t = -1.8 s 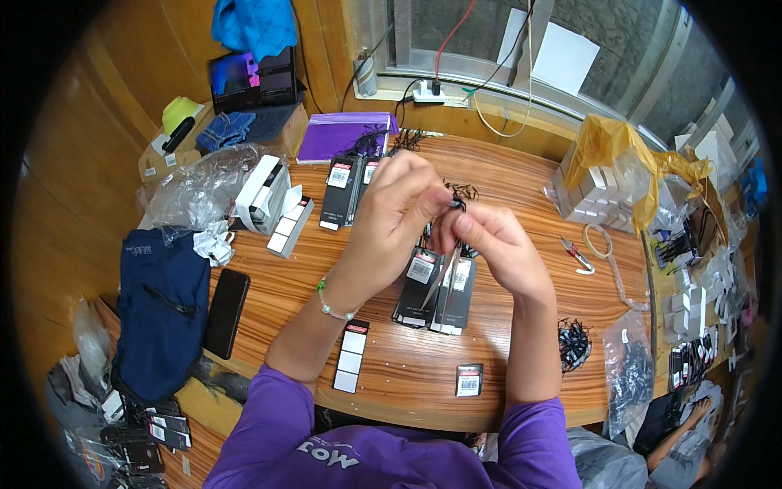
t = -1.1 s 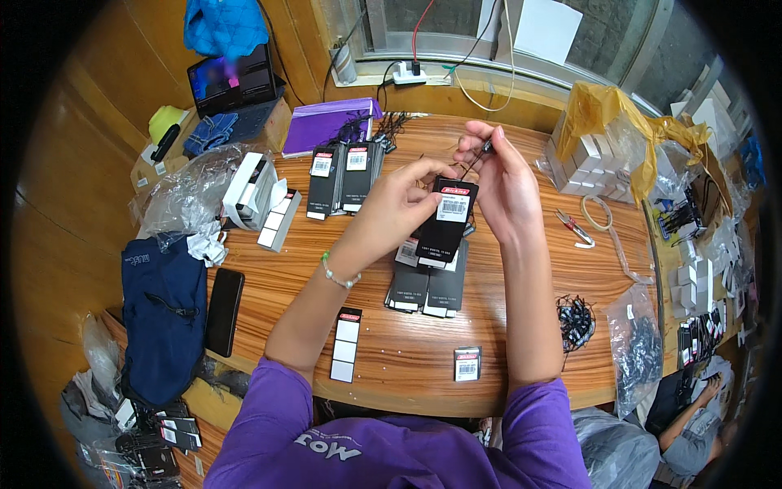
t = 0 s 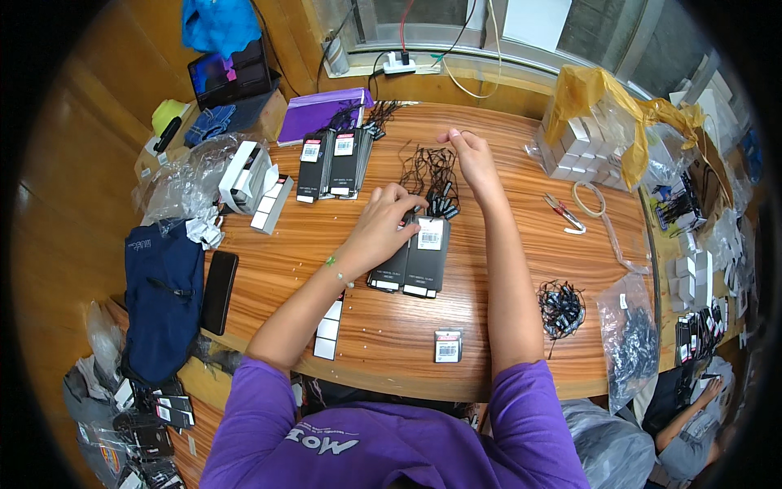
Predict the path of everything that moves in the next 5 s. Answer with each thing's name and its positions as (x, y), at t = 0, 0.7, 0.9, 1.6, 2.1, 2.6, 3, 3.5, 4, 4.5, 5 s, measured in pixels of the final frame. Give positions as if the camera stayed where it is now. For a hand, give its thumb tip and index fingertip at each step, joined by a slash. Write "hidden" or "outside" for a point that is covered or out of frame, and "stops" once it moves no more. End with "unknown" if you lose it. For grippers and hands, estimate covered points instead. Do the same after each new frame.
stack of black logo tags: hidden hidden hidden hidden hidden hidden hidden hidden (250, 170) (247, 168) (214, 153)
left hand: (416, 229)/(419, 207) (337, 313)/(330, 275) (339, 325)/(336, 274) (270, 210)/(264, 198) (266, 161)/(256, 152) (263, 165)/(252, 158) (261, 161)/(246, 158) (259, 166)/(247, 153) (259, 163)/(242, 162) (258, 163)/(242, 156) (219, 138)/(190, 117)
right hand: (452, 129)/(441, 140) (472, 135)/(472, 122) (438, 272)/(436, 250) (470, 322)/(474, 306) (475, 323)/(477, 311) (486, 320)/(483, 313) stops

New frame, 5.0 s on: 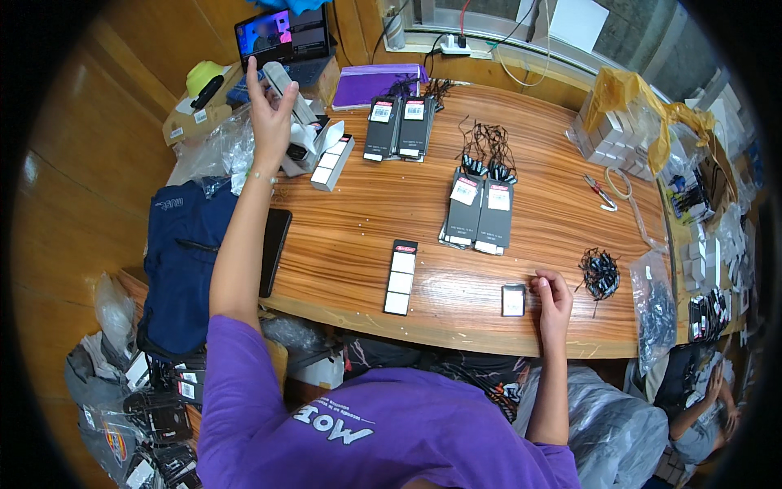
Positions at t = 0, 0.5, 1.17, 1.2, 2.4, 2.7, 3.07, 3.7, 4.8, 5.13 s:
stack of black logo tags: (291, 98) (333, 234) (391, 303) (418, 320) (447, 297) (454, 304) stops
small barcode tag: hidden hidden hidden hidden hidden hidden (514, 300) (514, 309) (458, 283) (462, 295)
left hand: (297, 84)/(261, 62) (350, 238)/(335, 209) (414, 312)/(405, 247) (425, 324)/(431, 262) (375, 212)/(354, 171) (413, 251)/(409, 210) (458, 296)/(458, 255) (447, 292)/(457, 273) (445, 282)/(449, 257) (452, 292)/(455, 268)
right hand: (542, 279)/(536, 274) (542, 279)/(536, 273) (460, 335)/(481, 310) (433, 342)/(460, 308) (478, 289)/(474, 264) (484, 274)/(488, 251) (519, 303)/(523, 279) (519, 306)/(523, 297) (593, 290)/(595, 284) (600, 283)/(602, 281)

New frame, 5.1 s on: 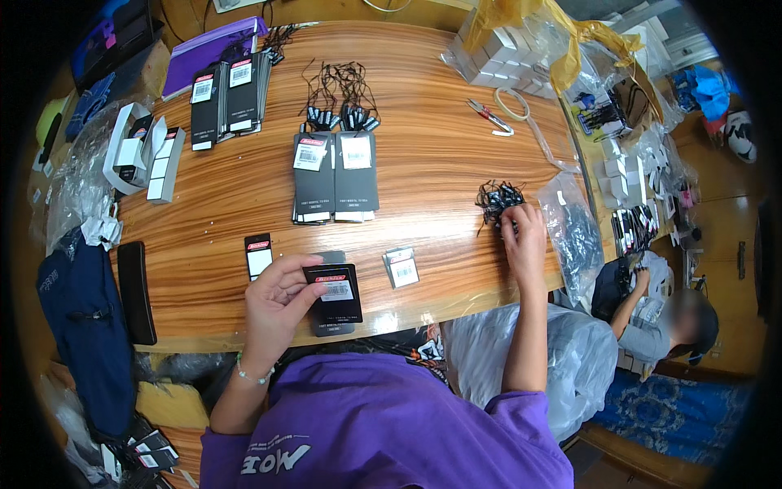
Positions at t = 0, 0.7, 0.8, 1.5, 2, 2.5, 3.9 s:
black logo hang tag: (334, 296) (336, 299) (334, 299) (401, 167) (341, 149) (311, 81) (328, 58)
small barcode tag: (334, 287) (336, 291) (334, 291) (414, 158) (350, 138) (317, 73) (328, 57)
black cord with plastic seal: hidden (516, 222) (530, 209) (402, 75) (406, 68) (363, 46) (349, 130)
left hand: (320, 287)/(315, 257) (323, 291)/(318, 262) (321, 291)/(316, 262) (404, 153)/(419, 136) (350, 134)/(354, 122) (301, 74)/(303, 51) (319, 82)/(319, 61)
right hand: (506, 220)/(508, 217) (512, 220)/(513, 215) (530, 208)/(529, 205) (428, 88)/(424, 70) (516, 27)/(517, 13) (379, 41)/(375, 23) (336, 60)/(345, 34)

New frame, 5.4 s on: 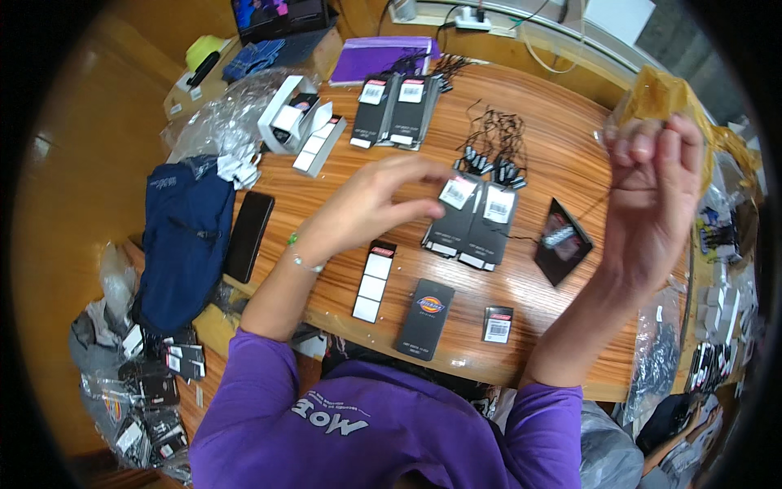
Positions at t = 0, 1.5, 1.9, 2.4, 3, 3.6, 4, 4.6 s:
black logo hang tag: (562, 244) (486, 234) (516, 191) (460, 182) (521, 169) (529, 169) (523, 161) (504, 174)
small barcode tag: (557, 232) hidden hidden hidden (516, 151) (532, 157) (522, 148) (505, 164)
black cord with plastic seal: (589, 210) hidden (529, 126) (514, 112) (559, 122) (567, 123) (556, 129) (506, 111)
narrow tag with white squares: (374, 281) (502, 162) (508, 131) (423, 57) (459, 100) (490, 144) (540, 180) hidden
left hand: (439, 218)/(449, 176) (510, 137)/(513, 107) (510, 132)/(518, 113) (493, 130)/(508, 119) (491, 130)/(498, 122) (524, 160)/(513, 134) (495, 122)/(501, 105) (492, 107)/(489, 94)
right hand: (673, 147)/(670, 114) (544, 131)/(555, 101) (534, 126)/(547, 98) (526, 114)/(512, 105) (657, 122)/(650, 111) (633, 113)/(625, 102) (629, 114)/(619, 99) (521, 122)/(536, 94)

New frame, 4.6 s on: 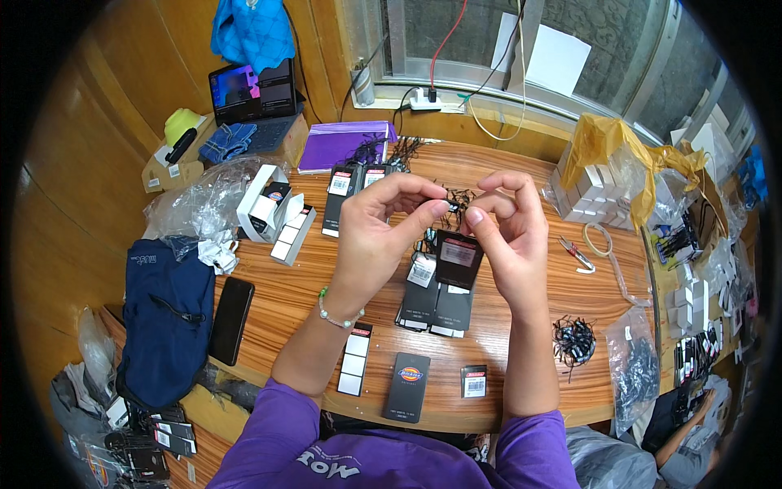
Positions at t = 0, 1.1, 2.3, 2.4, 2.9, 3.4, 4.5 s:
black logo hang tag: (458, 260) (442, 267) (460, 242) (456, 245) (421, 277) (422, 287) (423, 285)
small barcode tag: (458, 252) (444, 258) (465, 232) (464, 231) (427, 252) (425, 266) (428, 269)
black cord with plastic seal: (456, 207) (457, 227) (486, 171) (487, 172) (446, 202) (441, 214) (436, 236)
narrow tag with white squares: hidden hidden hidden (432, 279) (406, 310) (416, 321) hidden
left hand: (444, 206)/(441, 193) (443, 226)/(445, 210) (456, 236)/(448, 183) (455, 231)/(448, 185) (422, 257)/(427, 230) (420, 268)/(422, 248) (407, 393)/(410, 348)
right hand: (469, 214)/(480, 187) (472, 228)/(473, 205) (495, 178)/(474, 199) (490, 178)/(472, 198) (454, 177)/(442, 184) (447, 160)/(441, 169) (479, 380)/(487, 364)

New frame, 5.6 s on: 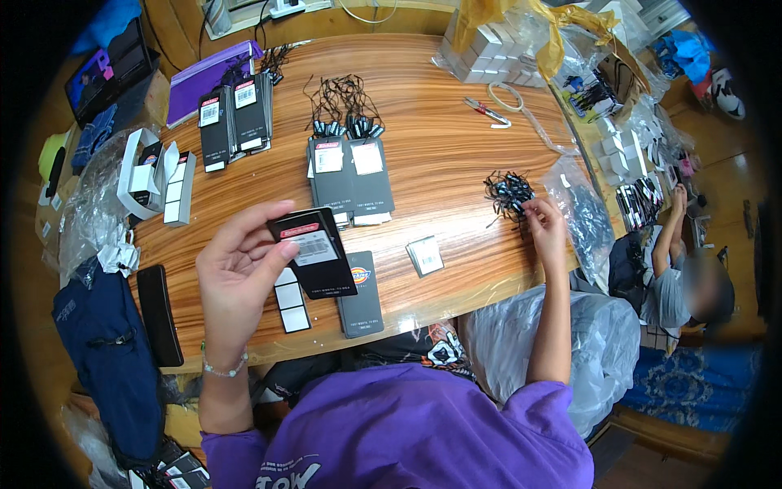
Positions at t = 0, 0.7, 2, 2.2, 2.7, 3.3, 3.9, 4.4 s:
black logo hang tag: (314, 254) (285, 275) (240, 230) (248, 239) (260, 238) (245, 229) (159, 206) (170, 208)
small barcode tag: (308, 242) (280, 264) (236, 225) (244, 240) (257, 237) (243, 226) (155, 203) (161, 202)
black cord with plastic seal: hidden (537, 205) (264, 215) (259, 215) (281, 196) (250, 173) (213, 227) hidden
left hand: (293, 249)/(286, 204) (268, 269)/(266, 226) (214, 237)/(218, 220) (225, 250)/(229, 233) (238, 246)/(245, 231) (230, 227)/(233, 209) (156, 210)/(146, 197) (162, 207)/(152, 190)
right hand: (532, 210)/(530, 202) (541, 204)/(546, 202) (264, 212)/(257, 200) (269, 206)/(265, 193) (309, 159)/(312, 143) (318, 52)/(313, 38) (181, 185)/(185, 180) (179, 198)/(183, 192)

